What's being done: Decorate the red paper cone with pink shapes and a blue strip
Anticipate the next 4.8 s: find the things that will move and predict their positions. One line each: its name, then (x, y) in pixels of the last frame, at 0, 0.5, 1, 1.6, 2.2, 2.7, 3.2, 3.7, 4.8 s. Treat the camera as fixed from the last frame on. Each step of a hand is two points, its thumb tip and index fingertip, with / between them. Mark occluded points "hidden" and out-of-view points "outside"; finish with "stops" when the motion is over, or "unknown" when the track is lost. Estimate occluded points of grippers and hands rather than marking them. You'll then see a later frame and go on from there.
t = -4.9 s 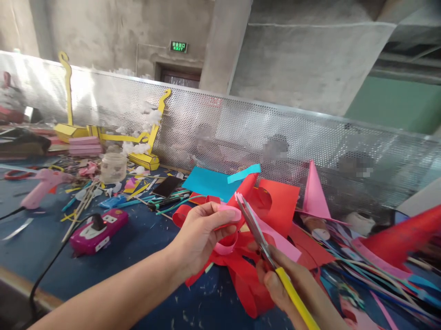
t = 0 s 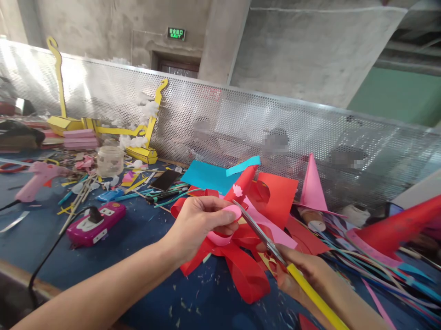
yellow-handled scissors: (284, 262) (277, 254) (275, 258) (274, 258) (280, 261) (284, 259) (288, 258) (293, 247) (297, 249)
small pink paper cutout: (233, 213) (230, 210) (230, 212) (231, 212) (228, 215) (228, 213) (227, 209) (247, 251) (255, 234)
left hand: (241, 212)/(239, 215) (236, 208)/(226, 210) (238, 212)/(230, 214) (239, 209)/(231, 212) (238, 215)/(230, 214) (239, 213)/(229, 214) (236, 210)/(228, 210) (252, 261)/(245, 251) (268, 250)/(252, 240)
right hand: (271, 276)/(255, 255) (268, 260)/(249, 241) (267, 263)/(248, 251) (264, 261)/(248, 255) (271, 269)/(253, 259) unknown

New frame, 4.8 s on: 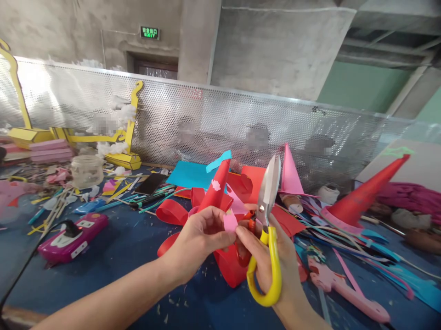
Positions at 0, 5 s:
small pink paper cutout: (230, 222) (201, 204)
left hand: (240, 234)/(228, 228) (205, 209)/(202, 203)

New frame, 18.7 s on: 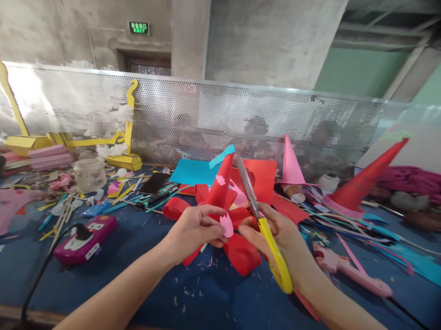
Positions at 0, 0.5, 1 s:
left hand: (230, 230)/(226, 215) (223, 209)/(217, 213) (238, 234)/(229, 222)
right hand: (235, 229)/(240, 210) (233, 226)/(236, 208) (237, 217)/(241, 203)

